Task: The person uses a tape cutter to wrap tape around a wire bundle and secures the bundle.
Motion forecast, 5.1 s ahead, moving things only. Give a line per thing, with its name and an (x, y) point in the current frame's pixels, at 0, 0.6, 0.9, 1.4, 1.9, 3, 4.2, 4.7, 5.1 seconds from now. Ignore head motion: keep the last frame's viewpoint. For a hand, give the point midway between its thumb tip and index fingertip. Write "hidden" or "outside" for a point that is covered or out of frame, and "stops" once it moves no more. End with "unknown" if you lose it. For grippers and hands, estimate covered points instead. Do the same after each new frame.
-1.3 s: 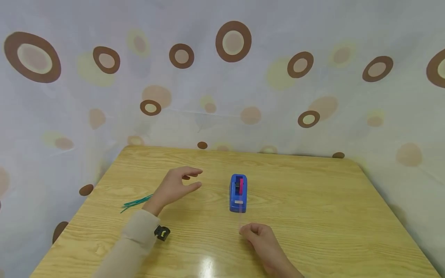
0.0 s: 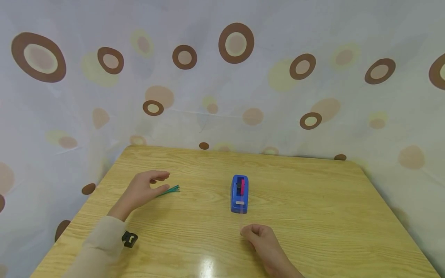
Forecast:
green wire bundle: (159, 195) (159, 195) (159, 195) (159, 195) (159, 195) (150, 196) stops
left hand: (177, 179) (169, 182) (166, 184) (162, 187) (160, 191) (157, 195) (157, 200) (157, 197) (157, 195)

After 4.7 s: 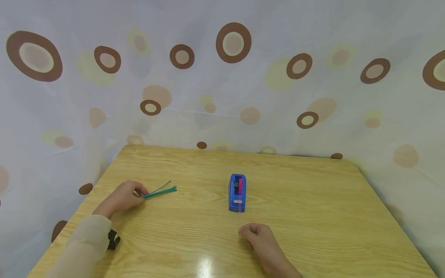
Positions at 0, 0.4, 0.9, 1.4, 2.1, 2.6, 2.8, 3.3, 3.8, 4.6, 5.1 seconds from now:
green wire bundle: (147, 195) (147, 195) (147, 193) (154, 192) (168, 199) (179, 203) (182, 205) (191, 209) (199, 211) (211, 214) (220, 215)
left hand: (155, 196) (155, 195) (155, 193) (160, 191) (174, 198) (184, 201) (188, 203) (196, 206) (204, 208) (216, 210) (224, 213)

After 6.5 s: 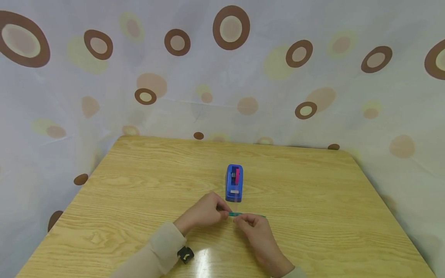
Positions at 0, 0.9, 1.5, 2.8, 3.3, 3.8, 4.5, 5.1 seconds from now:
right hand: (239, 216) (239, 217) (240, 216) (239, 216) (241, 218) (241, 218) (247, 192) (249, 183)

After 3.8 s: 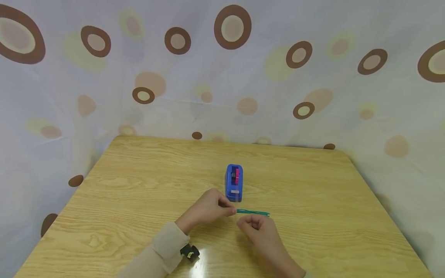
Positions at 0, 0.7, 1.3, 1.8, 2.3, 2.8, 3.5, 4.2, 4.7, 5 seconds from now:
right hand: (242, 218) (248, 192) (250, 183) (246, 194) (243, 204) (243, 209) stops

